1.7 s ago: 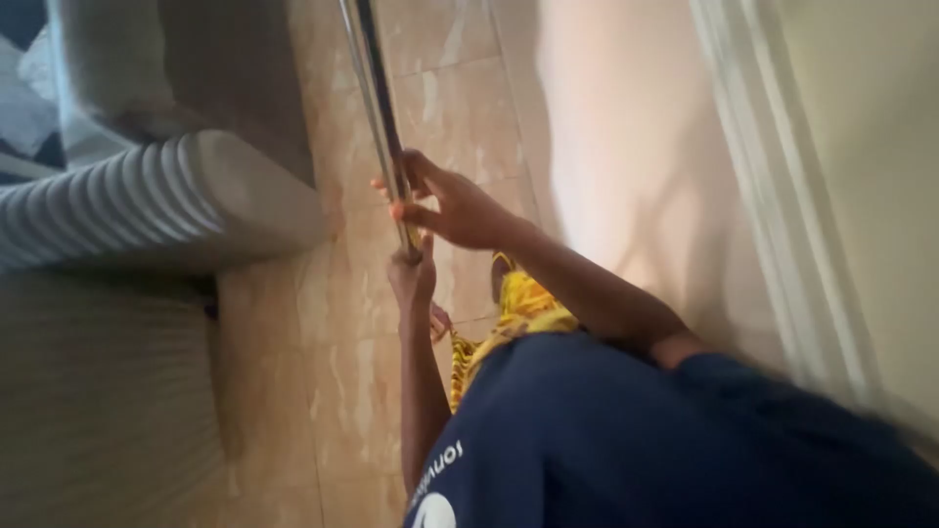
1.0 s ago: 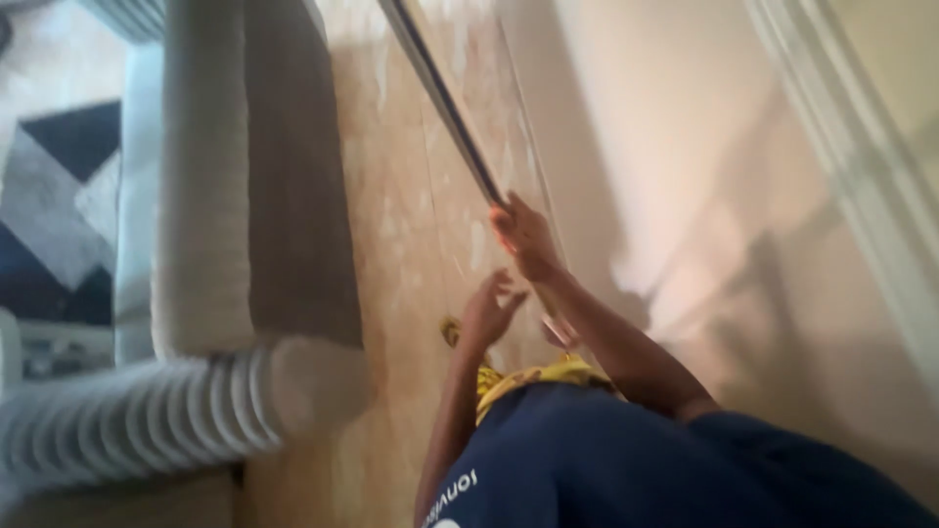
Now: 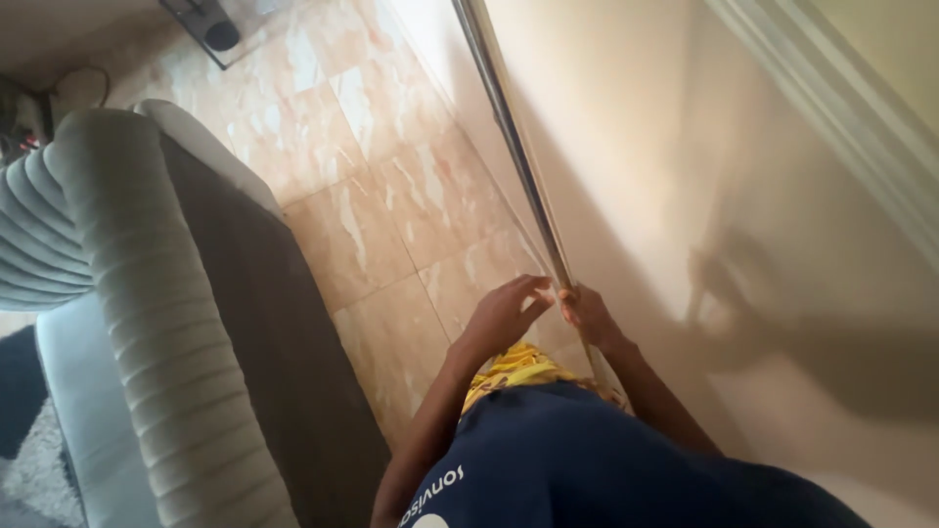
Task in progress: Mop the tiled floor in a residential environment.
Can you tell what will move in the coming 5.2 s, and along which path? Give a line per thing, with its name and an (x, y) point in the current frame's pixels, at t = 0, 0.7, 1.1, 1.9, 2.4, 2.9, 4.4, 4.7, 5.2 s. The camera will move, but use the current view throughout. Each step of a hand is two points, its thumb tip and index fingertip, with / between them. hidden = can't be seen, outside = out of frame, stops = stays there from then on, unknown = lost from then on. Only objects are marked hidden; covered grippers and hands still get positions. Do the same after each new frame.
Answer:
purple string mop with metal handle: (540, 217) (378, 22) outside outside outside outside outside outside outside
left hand: (548, 302)/(548, 284) (333, 40)/(340, 25) outside outside outside outside outside outside outside
right hand: (562, 293)/(566, 306) (391, 74)/(409, 96) (371, 15)/(384, 39) outside outside outside outside outside outside

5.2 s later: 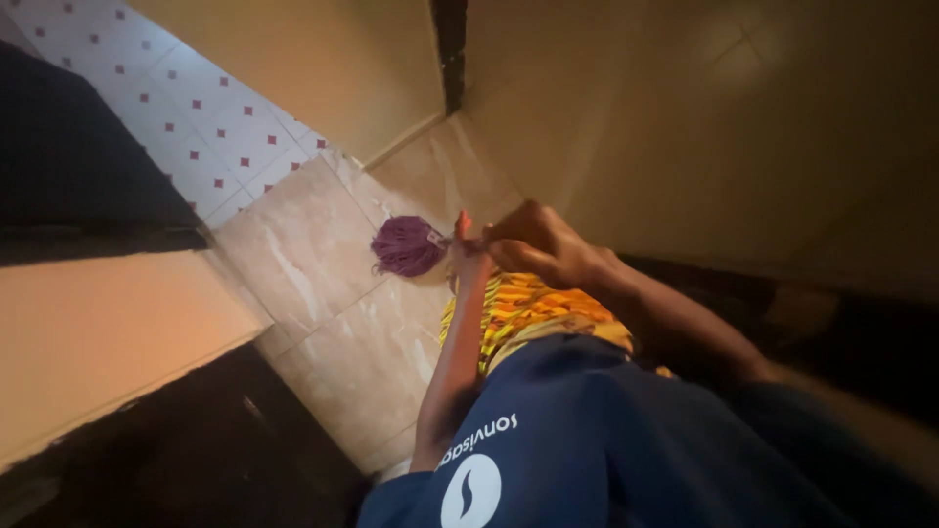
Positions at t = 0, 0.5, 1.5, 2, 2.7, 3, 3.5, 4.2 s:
purple string mop with metal handle: (461, 243) (623, 148) (756, 200) (705, 174) outside (654, 33) outside (748, 49)
left hand: (485, 230)/(466, 212) (622, 165)/(611, 139) (717, 222)/(720, 221) (675, 188)/(667, 181) (598, 23)/(596, 25) (619, 82)/(613, 76) (643, 43)/(647, 37) (719, 120)/(707, 103)
right hand: (504, 249)/(521, 259) (715, 130)/(705, 165) (856, 198)/(823, 200) (839, 291)/(821, 273) (738, 2)/(700, 31) (835, 31)/(789, 64) outside (895, 38)/(842, 56)

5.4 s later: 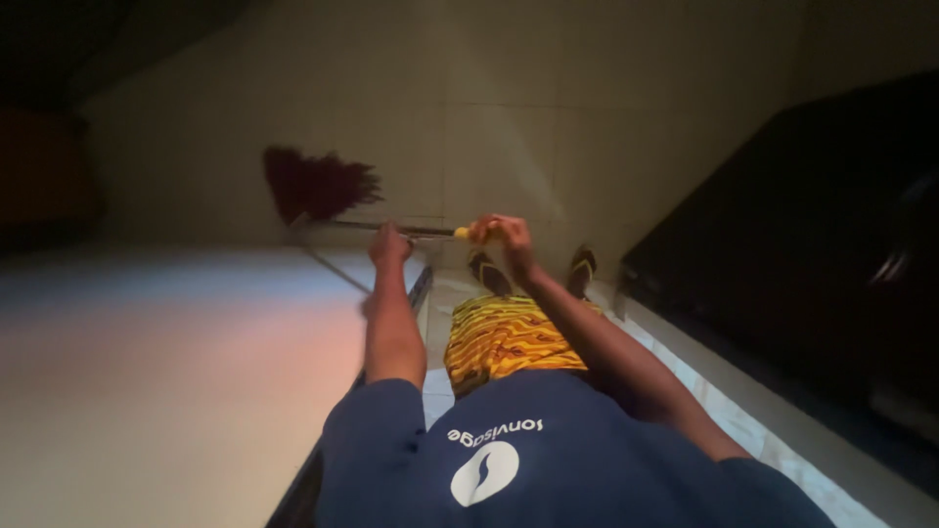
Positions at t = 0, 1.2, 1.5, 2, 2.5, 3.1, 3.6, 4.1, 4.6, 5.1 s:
purple string mop with metal handle: (384, 229) (709, 268) (665, 309) (517, 380) (513, 455) (695, 493) (707, 516) outside outside outside
left hand: (410, 237)/(395, 228) (710, 272)/(722, 261) (677, 309)/(670, 304) (539, 365)/(527, 361) (531, 406)/(524, 405) (704, 436)/(697, 430) (716, 488)/(702, 477) (575, 497)/(568, 492) outside (538, 507)/(531, 508)
right hand: (494, 221)/(481, 240) outside (919, 335)/(890, 319) (627, 348)/(628, 337) (568, 466)/(576, 486) outside outside outside outside outside

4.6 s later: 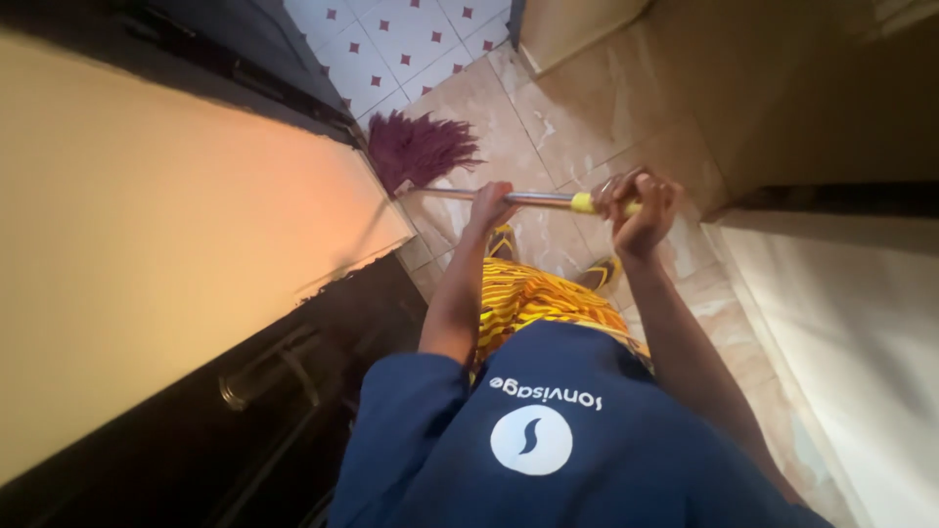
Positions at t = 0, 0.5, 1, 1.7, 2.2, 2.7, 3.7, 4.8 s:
purple string mop with metal handle: (506, 197) (585, 221) (611, 174) (547, 126) (501, 167) (533, 209) (806, 253) (648, 303)
left hand: (527, 204)/(511, 203) (600, 225)/(588, 223) (623, 186)/(616, 183) (546, 114)/(541, 108) (506, 163)/(496, 164) (508, 202)/(505, 202) (775, 253)/(775, 241) (654, 298)/(637, 286)
right hand: (645, 175)/(629, 198) (776, 214)/(747, 240) (733, 195)/(705, 211) (617, 169)/(618, 186) (595, 188)/(591, 197) (650, 194)/(621, 201) outside/(910, 360) (926, 373)/(844, 353)

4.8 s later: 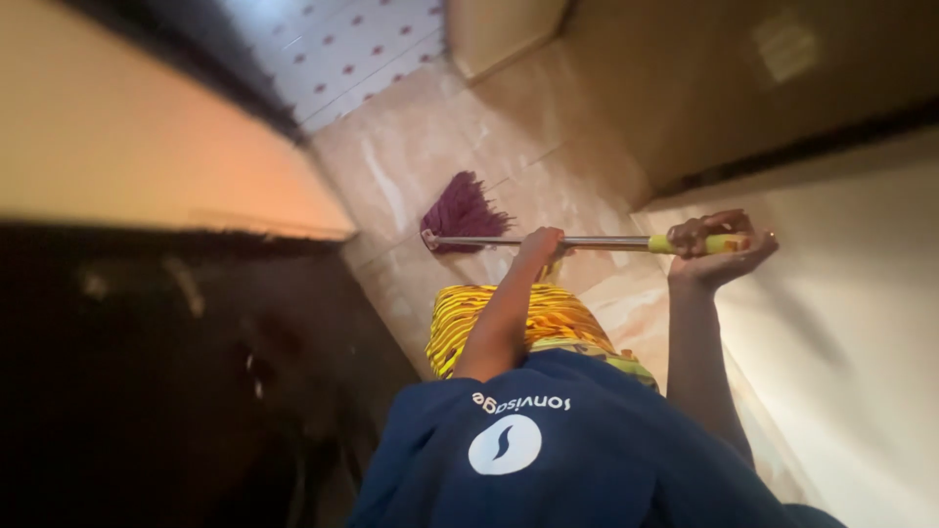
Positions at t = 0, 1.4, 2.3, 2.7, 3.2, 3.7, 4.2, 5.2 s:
purple string mop with metal handle: (560, 241) (521, 267) (556, 235) (545, 210) (482, 247) (473, 301) (506, 359) (698, 189)
left hand: (576, 254)/(560, 246) (520, 252)/(517, 258) (555, 218)/(546, 215) (545, 191)/(540, 183) (483, 224)/(468, 219) (483, 273)/(471, 278) (505, 330)/(494, 333) (657, 186)/(649, 180)
right hand: (782, 233)/(716, 232) (596, 117)/(573, 164) (713, 101)/(704, 143) (710, 111)/(708, 142) (586, 200)/(581, 212) (524, 193)/(530, 200) (555, 278)/(555, 305) (935, 74)/(881, 145)

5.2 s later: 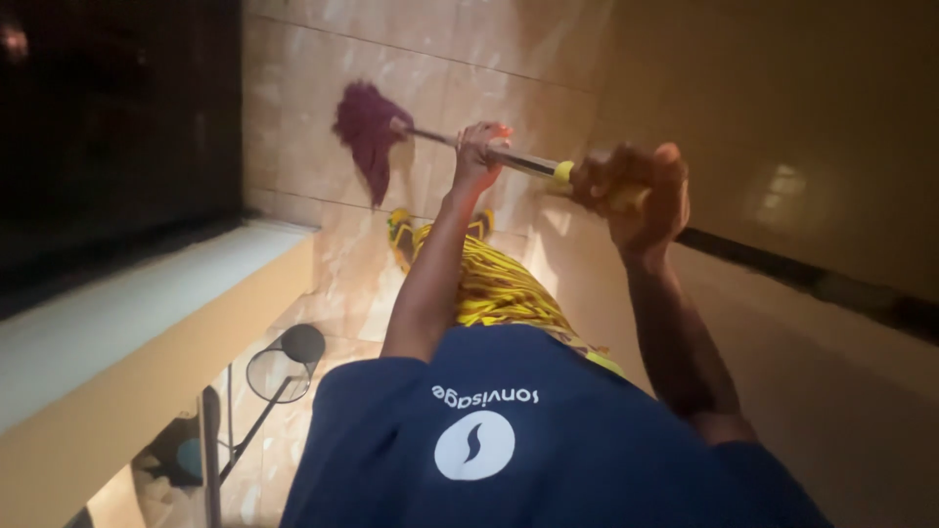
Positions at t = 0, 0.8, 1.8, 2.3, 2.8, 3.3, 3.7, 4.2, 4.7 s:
purple string mop with metal handle: (496, 154) (594, 224) (349, 249) (371, 307) (511, 372) (539, 421) (480, 421) (364, 448) (379, 495)
left hand: (509, 149)/(507, 137) (606, 226)/(601, 219) (391, 242)/(374, 232) (413, 288)/(389, 272) (540, 332)/(532, 319) (569, 386)/(553, 372) (506, 401)/(495, 383) (407, 392)/(398, 383) (426, 440)/(411, 427)
right hand: (679, 159)/(604, 206) (777, 331)/(690, 304) (465, 296)/(441, 298) (491, 349)/(458, 375) outside outside outside outside outside

